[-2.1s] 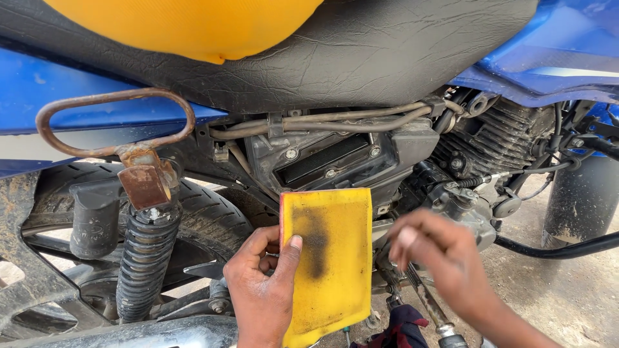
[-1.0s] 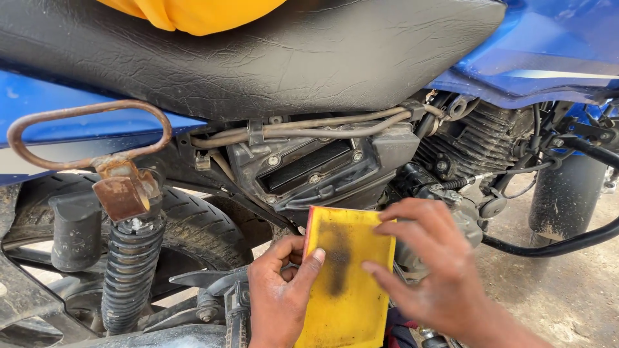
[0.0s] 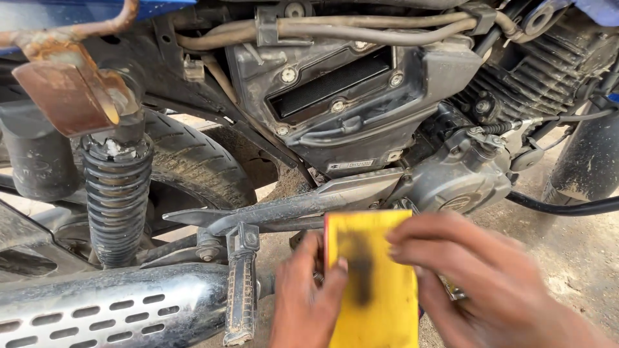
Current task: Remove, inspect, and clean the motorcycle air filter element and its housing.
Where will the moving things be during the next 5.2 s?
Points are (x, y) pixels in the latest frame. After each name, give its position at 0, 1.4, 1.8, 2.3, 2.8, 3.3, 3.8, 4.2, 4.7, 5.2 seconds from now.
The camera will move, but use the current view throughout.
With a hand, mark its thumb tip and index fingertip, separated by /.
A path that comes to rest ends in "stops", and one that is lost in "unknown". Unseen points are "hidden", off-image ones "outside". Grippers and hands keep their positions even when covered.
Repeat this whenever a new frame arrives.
yellow foam air filter: (372, 282) (359, 282) (344, 275) (343, 269) (348, 263) (349, 273) (353, 262) (352, 263) (352, 262) (345, 273)
maroon and navy rag: (432, 293) (432, 293) (404, 274) (403, 280) (404, 299) (402, 292) (390, 335) (381, 337) stops
thin metal Allen key: hidden hidden (391, 301) (391, 301) (391, 301) (391, 301) (391, 301) (391, 301) (391, 301) (411, 279)
left hand: (340, 260)/(338, 247) (332, 260)/(326, 239) (324, 247)/(315, 228) (323, 242)/(321, 228) (327, 236)/(322, 225) (340, 246)/(333, 233) (337, 239)/(333, 227) (335, 239)/(332, 221) (338, 240)/(335, 223) (333, 246)/(328, 234)
right hand: (421, 264)/(403, 251) (389, 326)/(370, 299) (417, 298)/(431, 275) (408, 299)/(413, 272) (413, 285)/(403, 269) (374, 259)/(386, 246) (389, 344)/(386, 339) (427, 313)/(427, 301) (393, 303)/(394, 301) (388, 307)/(394, 302)

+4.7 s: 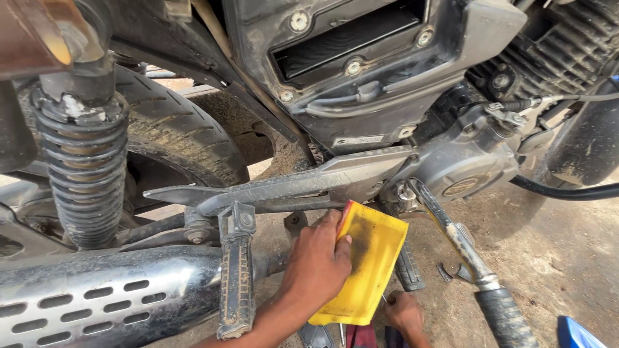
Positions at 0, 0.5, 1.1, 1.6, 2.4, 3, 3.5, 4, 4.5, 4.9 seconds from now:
yellow foam air filter: (362, 264) (351, 274) (347, 283) (351, 283) (368, 268) (372, 272) (376, 272) (376, 269) (379, 264) (378, 264)
thin metal Allen key: (385, 299) (409, 279) (442, 251) (446, 308) (384, 249) (397, 237) (411, 252) (411, 238) (400, 270) (401, 252)
left hand: (347, 240)/(343, 221) (339, 246)/(333, 232) (338, 250)/(332, 236) (343, 253)/(334, 236) (347, 243)/(346, 231) (353, 244)/(352, 230) (357, 243)/(354, 230) (355, 241)/(354, 228) stops
right hand: (388, 301)/(388, 299) (382, 306)/(389, 301) (440, 252)/(445, 224) (444, 311)/(445, 306) (403, 268)/(384, 248) (405, 261)/(382, 237) (418, 266)/(394, 249) (422, 259)/(399, 241) (417, 284)/(389, 268) (416, 270)/(392, 257)

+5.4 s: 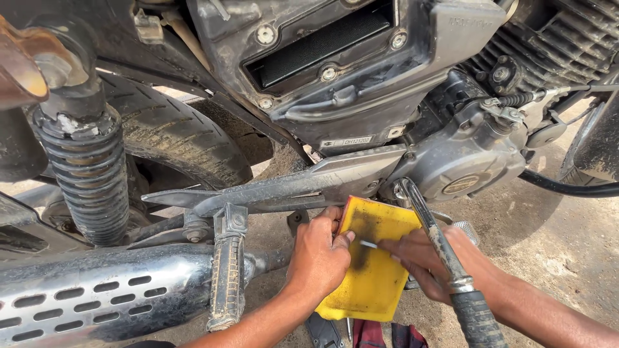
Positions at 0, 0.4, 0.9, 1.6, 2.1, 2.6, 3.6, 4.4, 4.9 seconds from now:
thin metal Allen key: (371, 245) (366, 266) (369, 255) (367, 262) (369, 268) (378, 232) (367, 238) (372, 224) (362, 253)
right hand: (405, 257)/(385, 238) (402, 290)/(376, 263) (405, 272)/(380, 247) (405, 284)/(374, 259) (407, 282)/(383, 261) (412, 256)/(388, 236) (389, 252)/(375, 234) (394, 244)/(380, 220) (395, 266)/(373, 244)

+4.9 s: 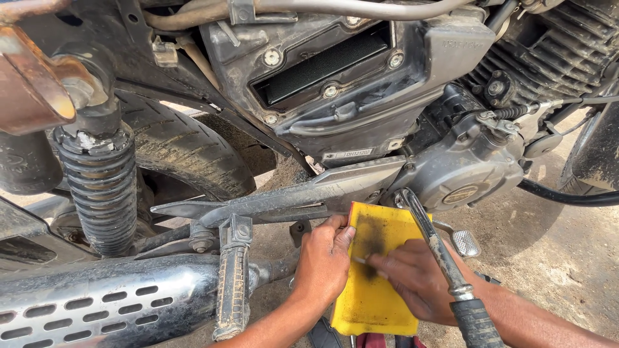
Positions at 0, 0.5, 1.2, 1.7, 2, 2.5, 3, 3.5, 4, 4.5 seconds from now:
yellow foam air filter: (381, 269) (379, 267) (375, 270) (377, 271) (375, 270) (377, 271) (375, 269) (368, 263) stops
thin metal Allen key: (363, 260) (361, 261) (378, 227) (384, 222) (388, 219) (390, 222) (392, 225) (418, 289) (413, 281) (406, 272)
left hand: (352, 230)/(353, 226) (350, 227)/(351, 223) (350, 230)/(353, 223) (349, 230)/(353, 224) (349, 230)/(352, 225) (347, 230)/(351, 225) (346, 228)/(349, 224) (334, 225)/(335, 222) stops
right hand: (396, 272)/(373, 251) (393, 283)/(371, 262) (404, 258)/(382, 230) (420, 233)/(404, 210) (409, 245)/(397, 227) (430, 247)/(426, 231) (418, 253)/(401, 235) (436, 294)/(416, 275) (471, 258)/(444, 245) (437, 291)/(418, 269)

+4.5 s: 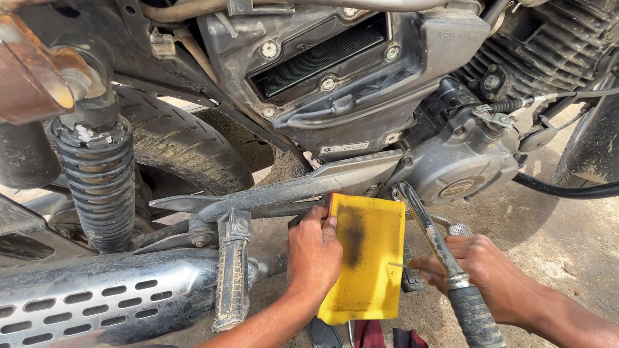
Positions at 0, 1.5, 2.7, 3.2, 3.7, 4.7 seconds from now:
yellow foam air filter: (364, 257) (343, 267) (356, 284) (356, 284) (358, 284) (371, 231)
thin metal Allen key: (400, 266) (396, 245) hidden hidden hidden hidden
left hand: (333, 219)/(333, 217) (324, 226)/(336, 232) (345, 245)/(353, 242) (347, 245)/(354, 244) (349, 245)/(355, 242) (330, 246)/(324, 212)
right hand: (431, 284)/(412, 263) (392, 253)/(382, 241) (392, 236)/(387, 227) (390, 234)/(389, 230) (391, 233)/(391, 224) (371, 263)/(370, 223)

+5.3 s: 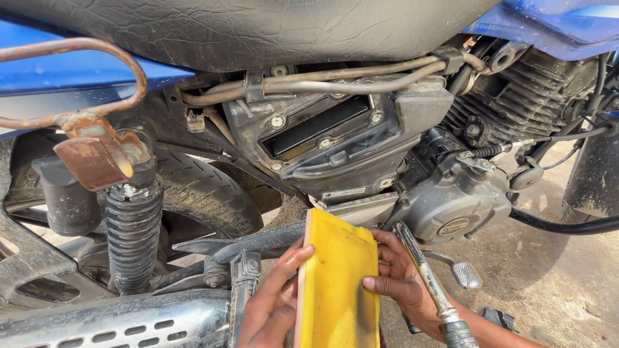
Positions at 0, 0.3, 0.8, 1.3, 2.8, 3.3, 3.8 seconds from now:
yellow foam air filter: (339, 285) (329, 293) (326, 287) (498, 260) (471, 173) stops
left hand: (294, 278)/(299, 252) (316, 296)/(285, 235) (313, 285)/(288, 231) (367, 343)/(358, 304) (439, 294)/(426, 271) (408, 299)/(405, 290) (394, 312)/(382, 298)
right hand: (363, 280)/(358, 236) (362, 282)/(365, 232) (345, 304)/(357, 246) (511, 239)/(501, 230) (527, 313)/(517, 324) unknown

